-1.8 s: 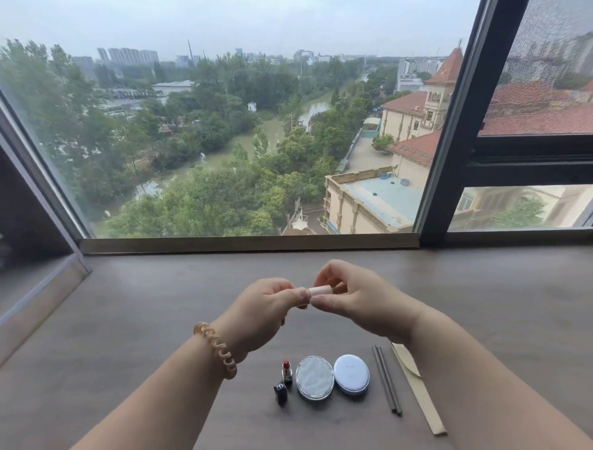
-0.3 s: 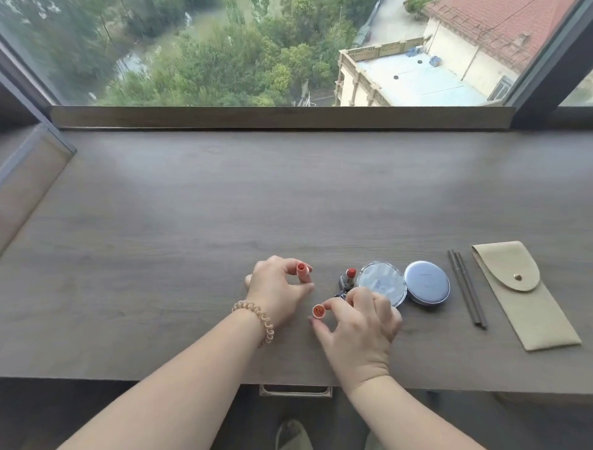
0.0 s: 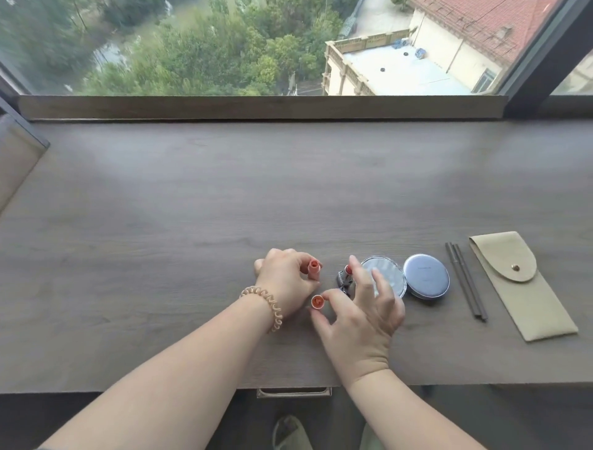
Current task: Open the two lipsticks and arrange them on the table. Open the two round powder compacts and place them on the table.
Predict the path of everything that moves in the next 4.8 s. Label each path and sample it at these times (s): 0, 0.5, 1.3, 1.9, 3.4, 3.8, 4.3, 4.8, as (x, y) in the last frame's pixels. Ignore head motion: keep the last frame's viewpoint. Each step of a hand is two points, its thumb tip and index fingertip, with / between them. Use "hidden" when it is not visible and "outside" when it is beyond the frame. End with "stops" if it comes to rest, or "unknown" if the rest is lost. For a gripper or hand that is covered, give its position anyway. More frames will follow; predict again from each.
shiny silver compact with black puff: (382, 277) (382, 277) (382, 277) (380, 281) outside outside outside (547, 262)
left hand: (318, 269)/(321, 266) (320, 271)/(319, 268) (302, 260)/(305, 251) (345, 235)/(358, 224) outside outside outside (551, 276)/(492, 261)
right hand: (314, 303)/(325, 307) (313, 299)/(326, 305) (354, 295)/(373, 268) (379, 306)/(387, 257) outside outside outside outside/(552, 162)

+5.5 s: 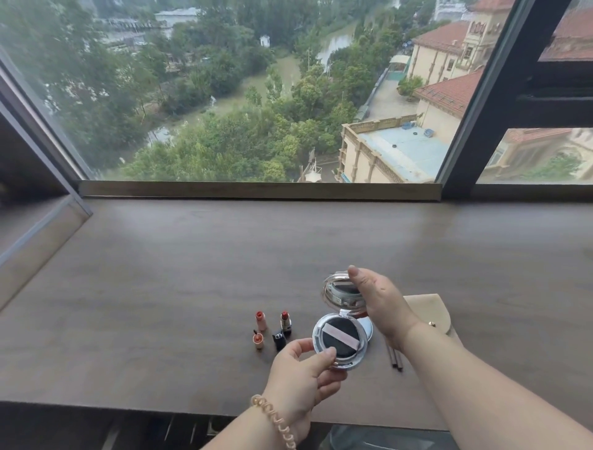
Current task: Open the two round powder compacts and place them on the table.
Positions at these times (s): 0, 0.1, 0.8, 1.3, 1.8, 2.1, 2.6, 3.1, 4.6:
shiny silver compact with black puff: (339, 340) (337, 339) (318, 346) (317, 345) (320, 345) (324, 335) stops
round silver-blue powder compact: (365, 328) (365, 328) (353, 325) (354, 324) (381, 290) (398, 282) (362, 294) (346, 312) (362, 356)
left hand: (336, 353)/(326, 345) (334, 351)/(324, 345) (317, 354)/(308, 355) (333, 363)/(312, 355) (343, 361)/(324, 358) (402, 285)/(393, 269) (380, 300)/(376, 281) (361, 321)/(365, 311) (355, 375)/(348, 348)
right hand: (346, 265)/(337, 287) (345, 264)/(334, 283) (347, 327)/(356, 298) (350, 336)/(353, 297) (376, 304)/(381, 276) (410, 286)/(386, 272) (372, 303)/(353, 278) (354, 320)/(338, 305) (359, 298)/(369, 317)

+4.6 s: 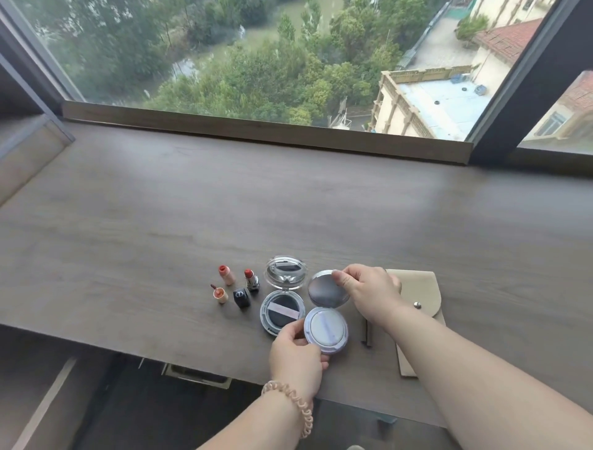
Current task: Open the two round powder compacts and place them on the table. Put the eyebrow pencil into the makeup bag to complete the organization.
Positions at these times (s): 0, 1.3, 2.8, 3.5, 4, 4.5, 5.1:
round silver-blue powder compact: (326, 329) (352, 334) stops
dark brown eyebrow pencil: (364, 331) (360, 311) (506, 272) (456, 266) (488, 293) (379, 314) (372, 309)
small dark pencil cap: hidden hidden (430, 278) (418, 284) hidden hidden hidden
left hand: (314, 348)/(313, 319) (324, 355)/(320, 335) (445, 289)/(402, 322) (414, 274)/(399, 314) (342, 308)/(352, 320) (371, 313)/(362, 311) (362, 312)/(351, 313)
right hand: (337, 266)/(344, 288) (365, 324)/(377, 327) (485, 230)/(462, 259) (471, 242)/(453, 257) (493, 277)/(476, 284) (368, 339)/(371, 296) (357, 348)/(368, 303)

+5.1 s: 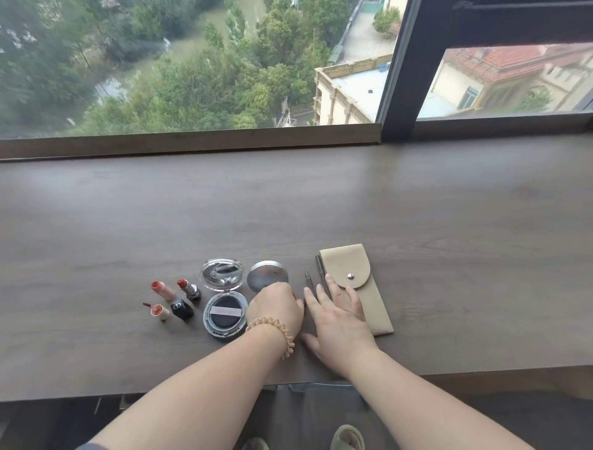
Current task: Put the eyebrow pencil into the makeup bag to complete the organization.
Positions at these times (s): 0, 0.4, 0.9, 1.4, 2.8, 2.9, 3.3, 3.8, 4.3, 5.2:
dark brown eyebrow pencil: (311, 289) (314, 304) stops
dark brown eyebrow pencil: (322, 276) (323, 285) (333, 275) (322, 216) (375, 263) (363, 279) (322, 293) (316, 295) (313, 294) (323, 317)
left hand: (300, 294)/(292, 298) (289, 291)/(290, 292) (278, 289)/(282, 292) (296, 237)/(286, 214) (281, 281)/(278, 301) (292, 287)/(291, 295) (313, 297)/(299, 286) (313, 299)/(300, 294) (313, 304)/(304, 300) (320, 297)/(314, 302)
right hand: (300, 328)/(305, 285) (323, 305)/(334, 303) (341, 279)/(344, 286) (355, 200)/(352, 210) (350, 266)/(352, 272) (339, 286)/(335, 287) (312, 319)/(310, 272) (310, 325)/(315, 294) (307, 325)/(317, 299) (352, 282)/(349, 277)

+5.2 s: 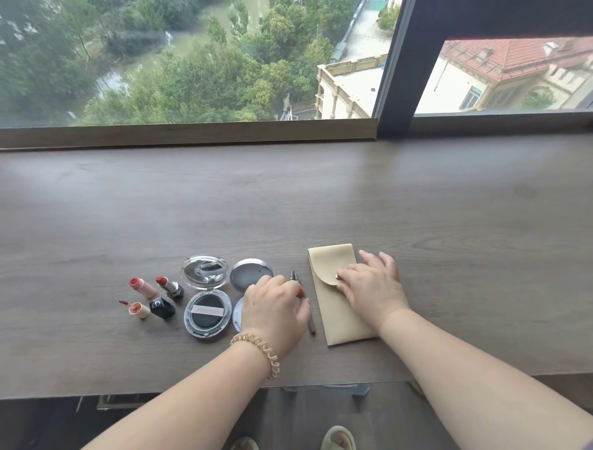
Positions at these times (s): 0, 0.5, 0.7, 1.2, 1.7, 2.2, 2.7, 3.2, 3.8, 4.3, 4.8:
beige leather makeup pouch: (342, 295) (363, 271) (371, 264) (360, 276) (316, 295) (344, 310) (373, 310) (391, 306) (374, 342) (351, 331) (347, 321)
bunch of makeup brushes: hidden hidden hidden hidden (324, 220) (370, 249) (414, 246) (433, 217) (415, 242) (360, 244) (346, 270)
left hand: (305, 297)/(300, 302) (350, 255)/(337, 242) (375, 257)/(372, 236) (362, 273)/(367, 239) (313, 295)/(322, 250) (353, 330)/(357, 272) (388, 322)/(389, 265) (412, 324)/(405, 253) (418, 352)/(412, 298) (369, 325)/(363, 275) (337, 318)/(328, 300)
right hand: (340, 282)/(338, 276) (376, 246)/(376, 254) (382, 235)/(383, 244) (377, 240)/(358, 240) (380, 155)/(365, 189) (382, 217)/(372, 214) (375, 238)/(389, 239) (379, 174)/(439, 199) (380, 154)/(432, 179) (405, 245)/(394, 254) (358, 295)/(358, 278)

